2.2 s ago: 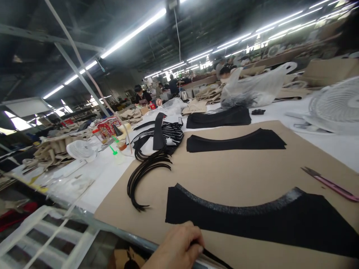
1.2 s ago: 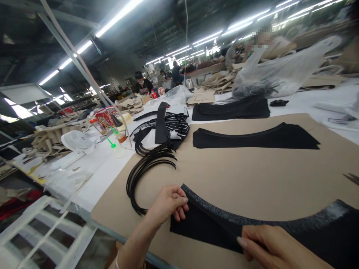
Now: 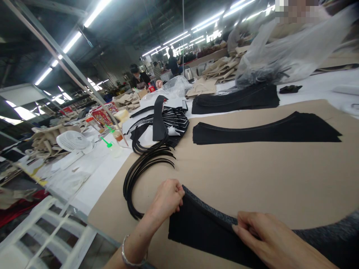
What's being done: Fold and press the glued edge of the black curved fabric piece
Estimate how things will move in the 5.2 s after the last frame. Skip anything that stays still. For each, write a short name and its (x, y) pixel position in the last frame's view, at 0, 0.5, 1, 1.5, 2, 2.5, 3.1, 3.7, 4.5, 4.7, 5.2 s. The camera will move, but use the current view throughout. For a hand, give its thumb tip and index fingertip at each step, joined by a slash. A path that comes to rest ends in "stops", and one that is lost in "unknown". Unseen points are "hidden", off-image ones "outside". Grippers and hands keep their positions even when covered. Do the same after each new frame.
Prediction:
thin black curved strip: (231, 226) (232, 227) (232, 227) (233, 226) (233, 226) (231, 225) (231, 226) (260, 236) (262, 236) (261, 235) (264, 240)
left hand: (182, 193)/(183, 197) (182, 193)/(183, 196) (182, 192)/(183, 196) (182, 193)/(183, 197) (181, 192)/(183, 196) (181, 191)/(180, 190) (201, 224)/(216, 216) (204, 227)/(225, 221) (198, 230)/(231, 227) (197, 231)/(231, 227) (202, 226)/(218, 220)
right hand: (236, 226)/(247, 245) (239, 224)/(247, 243) (242, 224)/(246, 240) (241, 223)/(245, 239) (240, 224)/(243, 239) (245, 226)/(243, 235) (242, 223)/(245, 232) (276, 237)/(284, 253) (278, 235)/(293, 256) (270, 233)/(286, 253) (276, 236)/(287, 256)

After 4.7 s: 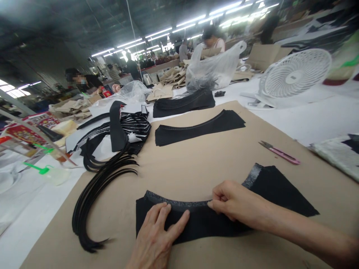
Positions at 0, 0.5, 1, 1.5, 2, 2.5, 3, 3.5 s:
thin black curved strip: (208, 208) (209, 211) (209, 211) (209, 212) (212, 213) (210, 213) (222, 211) (224, 209)
left hand: (163, 230)/(188, 212) (164, 222)/(178, 210) (200, 231)/(211, 215) (195, 234)/(206, 216) (194, 235)/(203, 213) (197, 237)/(204, 214) (209, 233)/(216, 214) (208, 229)/(219, 214)
right hand: (213, 203)/(221, 213) (217, 204)/(224, 215) (216, 204)/(220, 214) (216, 205)/(223, 216) (217, 204)/(223, 214) (216, 206)/(221, 211) (239, 198)/(247, 202) (241, 194)/(250, 201)

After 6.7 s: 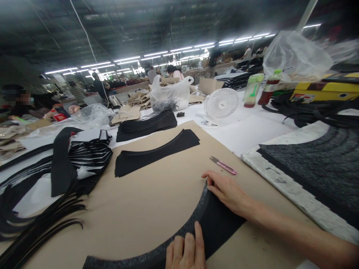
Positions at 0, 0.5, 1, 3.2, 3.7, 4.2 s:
black curved fabric piece with glued edge: (188, 233) (188, 233) (188, 233) outside outside outside
thin black curved strip: (190, 229) (190, 227) (189, 227) outside outside outside
right hand: (211, 186)/(202, 180) (217, 188)/(210, 184) (216, 188)/(214, 189) (245, 246)/(229, 237) (250, 259)/(232, 240) (245, 246)/(230, 231)

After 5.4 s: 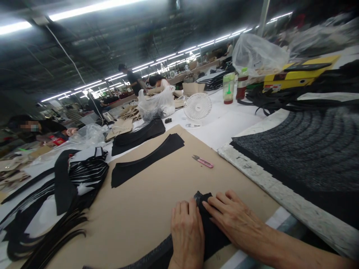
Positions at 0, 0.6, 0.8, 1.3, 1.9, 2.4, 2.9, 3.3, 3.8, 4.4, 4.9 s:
left hand: (192, 209)/(197, 206) (191, 215)/(197, 206) (191, 224)/(197, 207) (183, 240)/(187, 222) outside (106, 264)/(112, 252) (100, 260)/(106, 260) (99, 261)/(106, 260) (98, 264)/(104, 260) (101, 266)/(109, 258) (101, 259)/(107, 263)
right hand: (212, 213)/(205, 207) (213, 213)/(205, 205) (212, 212)/(204, 203) (208, 210)/(199, 202) (155, 238)/(149, 231) (119, 256)/(116, 253) (119, 259)/(114, 262) (118, 260)/(111, 265) (119, 258)/(115, 260) (118, 258)/(114, 260) (119, 259)/(113, 268)

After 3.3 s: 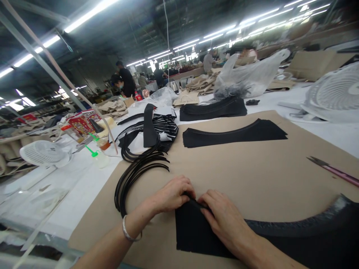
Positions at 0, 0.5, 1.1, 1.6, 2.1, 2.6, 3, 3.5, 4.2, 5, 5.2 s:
black curved fabric piece with glued edge: (264, 241) (264, 241) (264, 240) (264, 242) (264, 244) (265, 240) (264, 238) (267, 236) (264, 235) (257, 231) (259, 230)
left hand: (189, 199)/(196, 202) (187, 200)/(194, 201) (191, 204)/(198, 203) (190, 198)/(196, 205) (185, 199)/(196, 207) (179, 209)/(190, 206) (178, 211)/(190, 202) (181, 214)/(190, 202) (171, 218)/(186, 205) stops
right hand: (205, 209)/(198, 208) (205, 208)/(202, 207) (205, 207)/(200, 206) (206, 209)/(199, 212) (212, 217)/(200, 215) (207, 213)/(194, 207) (202, 214)/(192, 206) (200, 210)/(190, 203) (194, 217)/(187, 200) (192, 218)/(184, 202) (189, 218)/(184, 204)

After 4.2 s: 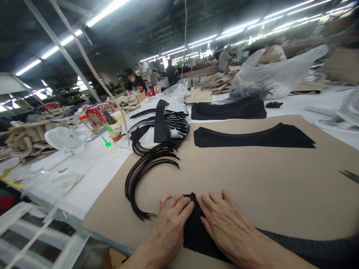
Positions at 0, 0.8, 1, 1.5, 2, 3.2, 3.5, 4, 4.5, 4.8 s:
black curved fabric piece with glued edge: (283, 248) (274, 242) (277, 242) (280, 242) (258, 250) (293, 257) (292, 257) (290, 256) (299, 259) (303, 260)
left hand: (180, 215)/(196, 204) (181, 214)/(195, 204) (181, 215)/(194, 205) (183, 216)/(194, 206) (176, 216)/(192, 207) (216, 219)/(229, 223) (217, 217)/(231, 225) (211, 235)/(227, 223) (207, 228)/(221, 221) (202, 217)/(214, 211)
right hand: (204, 217)/(197, 200) (202, 218)/(194, 201) (200, 218)/(195, 203) (197, 219)/(191, 202) (228, 210)/(218, 196) (240, 230)/(232, 225) (241, 229)/(232, 226) (246, 234)/(231, 231) (245, 235)/(233, 233) (243, 233)/(235, 235)

